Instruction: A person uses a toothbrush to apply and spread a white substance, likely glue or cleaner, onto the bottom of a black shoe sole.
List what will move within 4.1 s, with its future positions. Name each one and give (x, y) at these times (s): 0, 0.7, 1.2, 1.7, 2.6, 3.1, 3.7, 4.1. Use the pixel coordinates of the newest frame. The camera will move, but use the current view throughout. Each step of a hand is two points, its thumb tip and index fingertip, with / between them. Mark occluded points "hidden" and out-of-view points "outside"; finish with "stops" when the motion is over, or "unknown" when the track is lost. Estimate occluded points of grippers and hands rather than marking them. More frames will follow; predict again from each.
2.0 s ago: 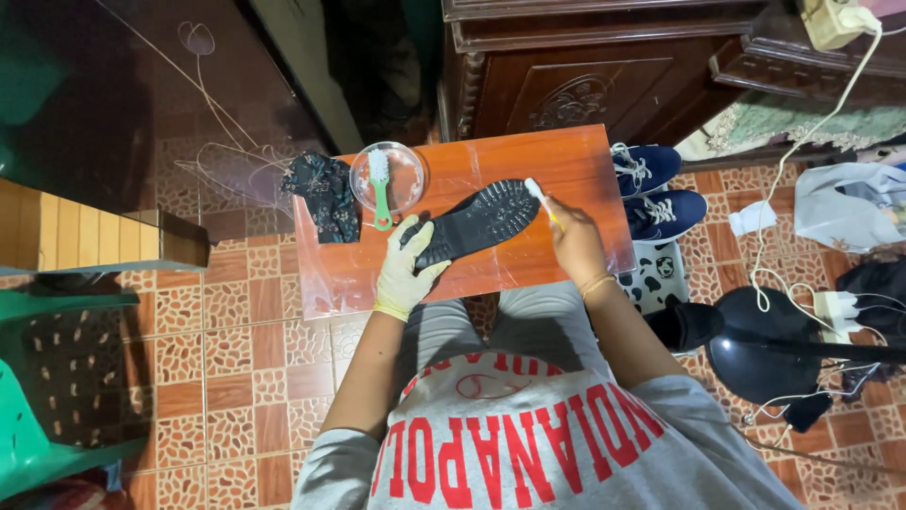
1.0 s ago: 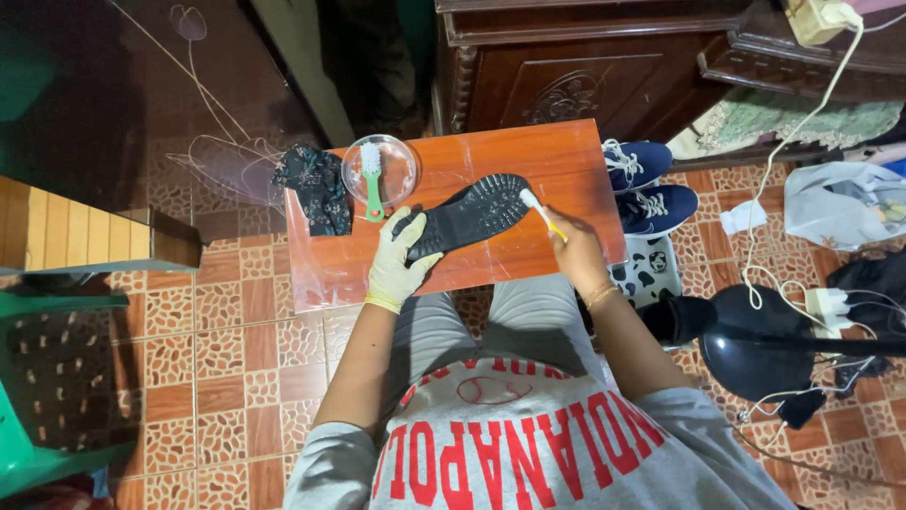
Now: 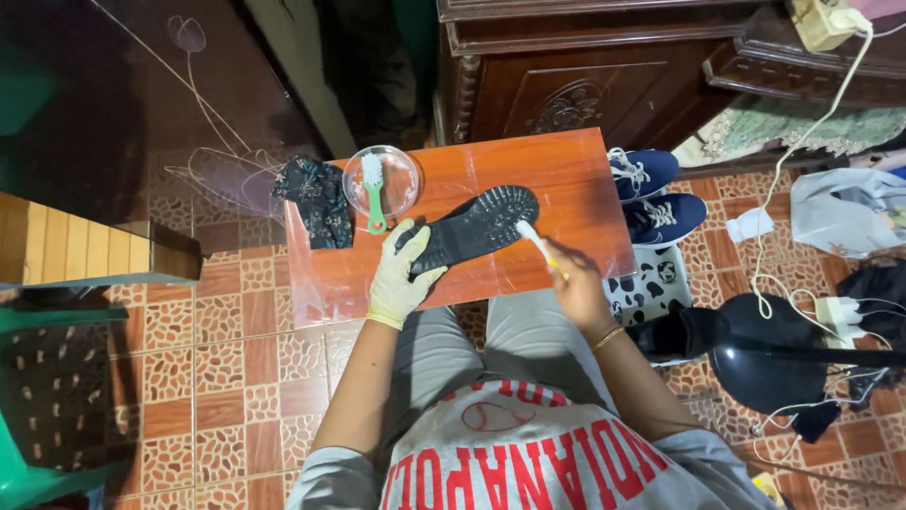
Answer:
yellow and white toothbrush: (546, 256) (497, 251) (430, 188) (528, 221) (505, 253) (510, 251) (509, 267) (502, 278)
left hand: (443, 268)/(426, 228) (449, 268)/(412, 219) (439, 266)/(395, 208) (455, 273)/(412, 209) (446, 277)/(412, 218) stops
right hand: (547, 265)/(539, 238) (506, 266)/(491, 246) (445, 190)/(441, 189) (533, 242)/(523, 207) (509, 268)/(495, 246) (514, 266)/(500, 242) (521, 276)/(502, 253) (498, 289)/(483, 267)

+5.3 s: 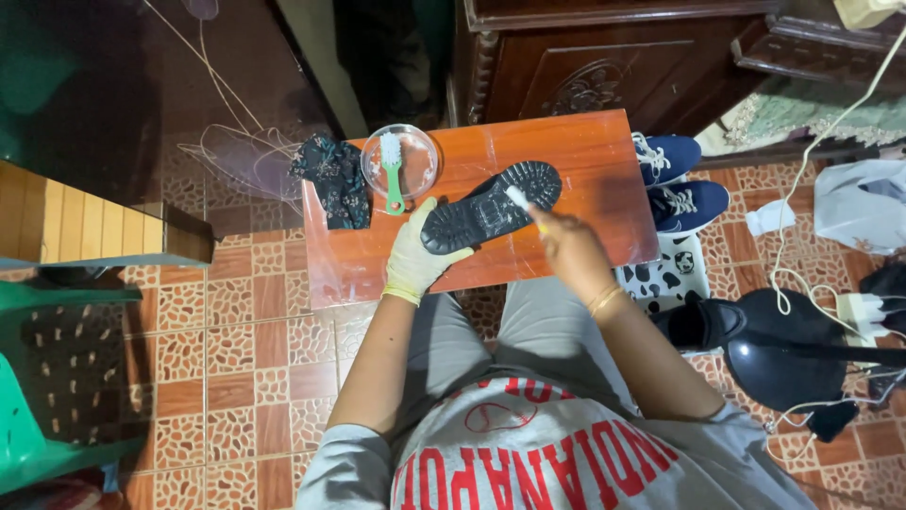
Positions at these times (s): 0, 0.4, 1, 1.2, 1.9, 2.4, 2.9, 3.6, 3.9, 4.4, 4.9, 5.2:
yellow and white toothbrush: (538, 220) (540, 220) (569, 199) (527, 229) (468, 240) (507, 225) (499, 255) (490, 244) (484, 237) (450, 173) (485, 188) (511, 256)
right hand: (546, 236)/(530, 209) (555, 234)/(534, 207) (568, 213)/(558, 183) (534, 241)/(518, 218) (477, 257)/(465, 235) (516, 242)/(502, 216) (510, 264)/(491, 240) (499, 258)/(488, 239) (494, 253)/(476, 225) (462, 183)/(456, 170) (506, 213)/(497, 197) (526, 271)/(512, 242)

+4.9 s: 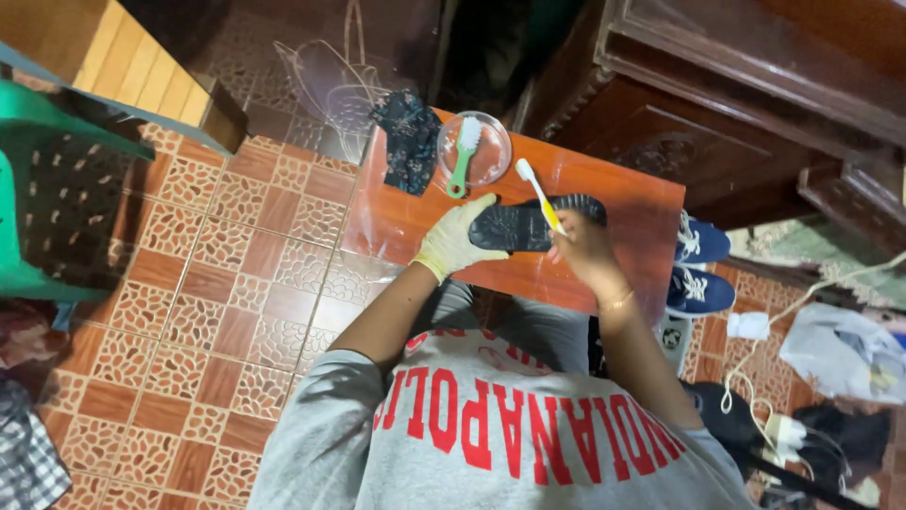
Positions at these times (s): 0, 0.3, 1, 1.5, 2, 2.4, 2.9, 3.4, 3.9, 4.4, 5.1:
yellow and white toothbrush: (545, 204) (544, 274) (539, 261) (520, 257) (523, 253) (525, 260) (561, 213) (527, 174) (549, 266) (555, 274) (558, 284)
right hand: (555, 234)/(551, 216) (552, 293)/(551, 263) (547, 281)/(542, 257) (535, 283)/(526, 259) (538, 280)/(527, 254) (543, 286)/(533, 263) (571, 240)/(567, 216) (540, 187)/(528, 172) (561, 288)/(553, 264) (566, 292)/(560, 272) (567, 307)/(564, 287)

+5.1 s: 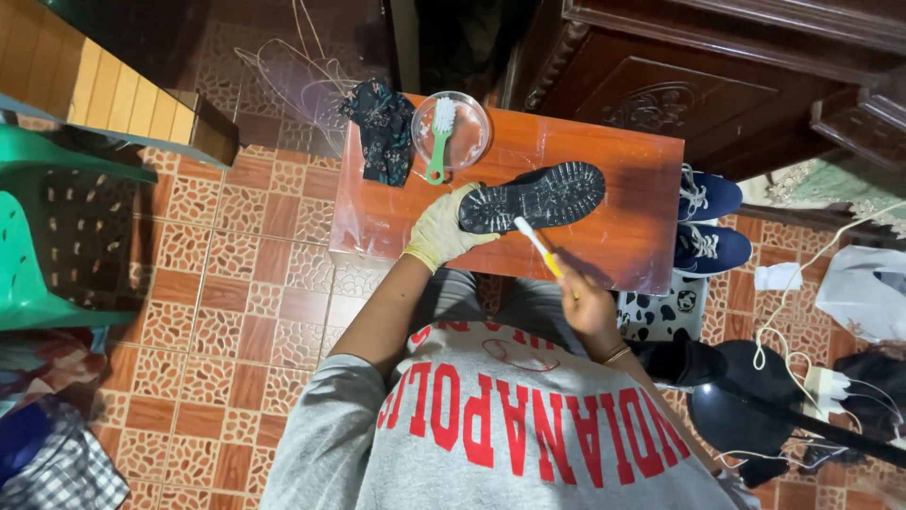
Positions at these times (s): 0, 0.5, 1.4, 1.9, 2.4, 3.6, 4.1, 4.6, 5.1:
yellow and white toothbrush: (549, 259) (530, 245) (511, 235) (524, 217) (536, 234) (577, 180) (573, 232) (571, 207) (610, 196)
right hand: (561, 282)/(555, 262) (543, 263)/(531, 242) (530, 256)/(518, 234) (539, 241)/(530, 220) (549, 257)/(541, 234) (585, 211)/(578, 183) (579, 252)/(574, 225) (579, 231)/(577, 203) (612, 218)/(613, 194)

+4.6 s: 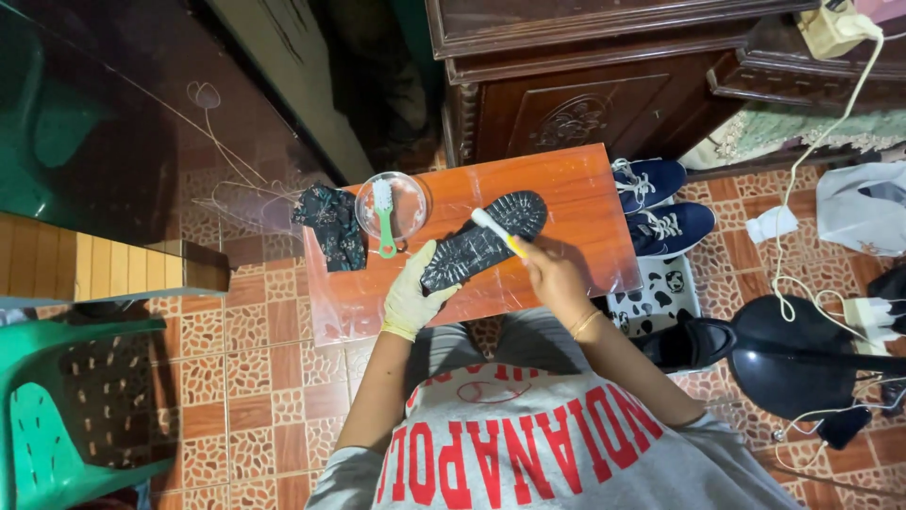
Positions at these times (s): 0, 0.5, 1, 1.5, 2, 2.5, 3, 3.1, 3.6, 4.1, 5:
yellow and white toothbrush: (512, 242) (545, 221) (530, 232) (564, 225) (561, 230) (565, 232) (559, 228) (553, 229) (563, 225) (546, 242) (556, 244)
right hand: (528, 261)/(516, 238) (554, 240)/(546, 219) (545, 254)/(535, 233) (571, 243)/(563, 221) (569, 250)/(561, 225) (571, 253)/(564, 229) (568, 247)/(560, 223) (564, 252)/(554, 227) (571, 246)/(564, 224) (560, 263)/(547, 237) (560, 263)/(553, 238)

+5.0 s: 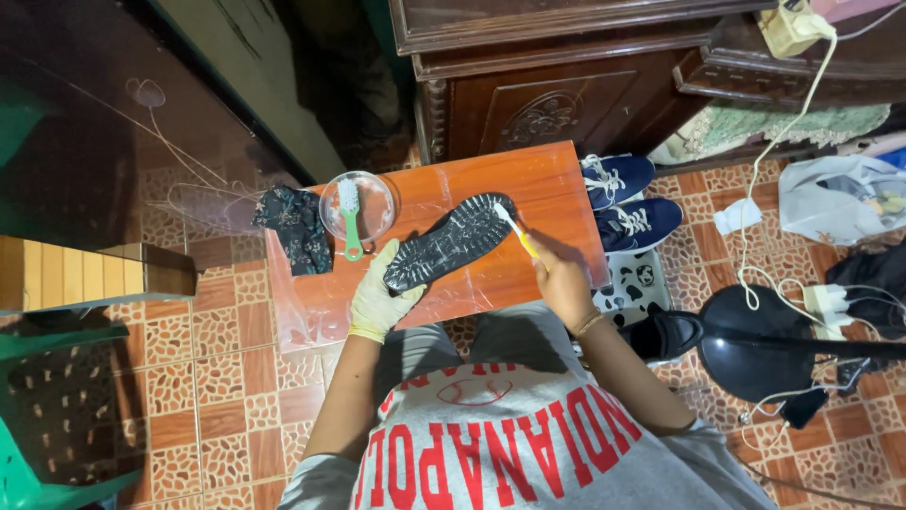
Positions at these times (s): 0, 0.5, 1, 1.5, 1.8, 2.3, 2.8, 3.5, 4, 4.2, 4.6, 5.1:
yellow and white toothbrush: (525, 241) (533, 246) (531, 256) (520, 269) (509, 278) (482, 294) (470, 292) (452, 278) (436, 282) (419, 301) (423, 293) (441, 276)
right hand: (530, 260)/(522, 234) (536, 263)/(530, 239) (534, 270)/(525, 245) (526, 289)/(516, 263) (518, 300)/(506, 274) (497, 314)/(486, 296) (479, 312)/(465, 286) (471, 294)/(452, 273) (457, 296)/(437, 276) (444, 308)/(426, 291) (444, 305)/(422, 289) (460, 294)/(439, 273)

